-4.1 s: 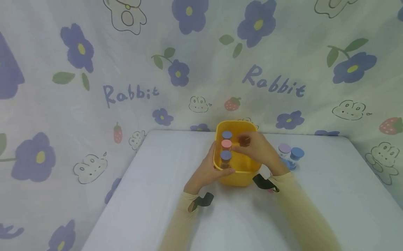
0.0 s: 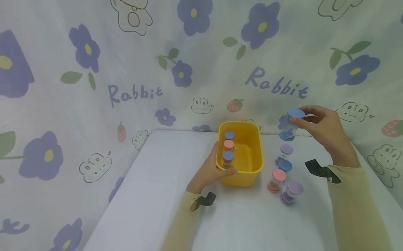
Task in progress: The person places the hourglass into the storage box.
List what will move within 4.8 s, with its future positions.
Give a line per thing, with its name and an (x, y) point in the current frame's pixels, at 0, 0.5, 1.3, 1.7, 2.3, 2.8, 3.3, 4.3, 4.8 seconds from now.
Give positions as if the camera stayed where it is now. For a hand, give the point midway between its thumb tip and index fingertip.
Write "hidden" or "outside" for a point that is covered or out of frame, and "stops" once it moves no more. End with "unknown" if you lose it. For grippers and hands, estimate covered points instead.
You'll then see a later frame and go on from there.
blue hourglass: (292, 124) (266, 119) (244, 125) (241, 132) (240, 140) (240, 142) stops
right hand: (289, 116) (262, 109) (237, 119) (234, 128) (234, 137) (234, 138) (236, 136) (267, 133) (281, 146)

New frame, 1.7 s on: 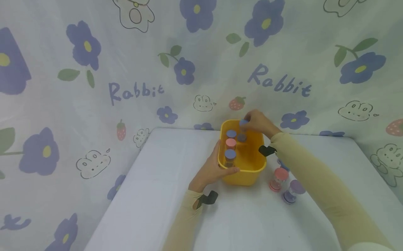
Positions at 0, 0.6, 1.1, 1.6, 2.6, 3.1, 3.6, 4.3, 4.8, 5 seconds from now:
blue hourglass: (243, 130) (242, 138) (242, 141) stops
right hand: (237, 126) (236, 136) (236, 136) (238, 135) (270, 131) (284, 145) (283, 151) (280, 161) stops

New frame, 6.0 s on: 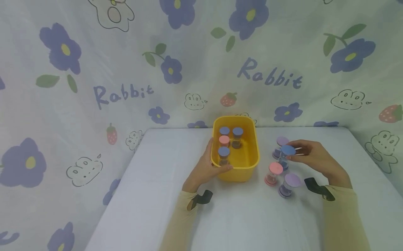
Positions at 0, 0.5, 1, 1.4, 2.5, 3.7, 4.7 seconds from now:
blue hourglass: (285, 159) (286, 158) (286, 158) (286, 157) (286, 145) (253, 127) (237, 137)
right hand: (282, 152) (282, 151) (282, 151) (283, 149) (285, 139) (249, 118) (232, 132)

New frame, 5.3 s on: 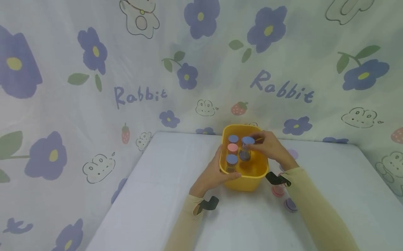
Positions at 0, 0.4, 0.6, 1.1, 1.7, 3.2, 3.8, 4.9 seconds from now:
blue hourglass: (246, 149) (247, 151) (247, 152) (245, 155) (245, 157) (246, 158) (246, 159) (249, 156)
right hand: (240, 144) (241, 146) (241, 148) (239, 154) (240, 156) (240, 156) (239, 154) (288, 145)

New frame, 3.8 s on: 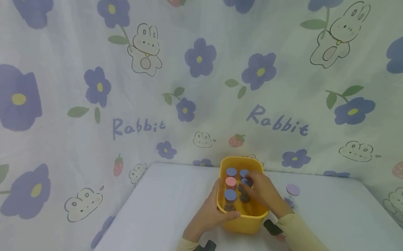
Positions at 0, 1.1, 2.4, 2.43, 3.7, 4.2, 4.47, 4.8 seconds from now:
purple hourglass: (290, 197) (290, 197) (290, 197) (290, 197) (295, 191) (296, 192) (298, 192) (301, 191)
right hand: (237, 185) (287, 175) (303, 182) (303, 182) (289, 187) (287, 188) (290, 187) (294, 185)

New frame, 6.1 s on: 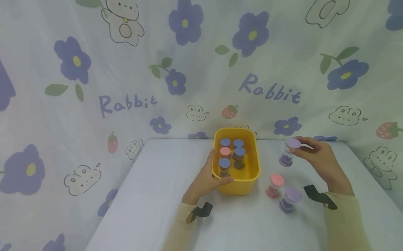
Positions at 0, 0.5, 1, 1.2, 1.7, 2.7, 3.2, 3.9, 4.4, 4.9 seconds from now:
purple hourglass: (290, 152) (280, 146) (266, 144) (259, 146) (241, 154) (227, 166) (224, 170) (225, 174) stops
right hand: (287, 146) (277, 139) (261, 137) (253, 139) (235, 148) (220, 163) (217, 168) (218, 175) stops

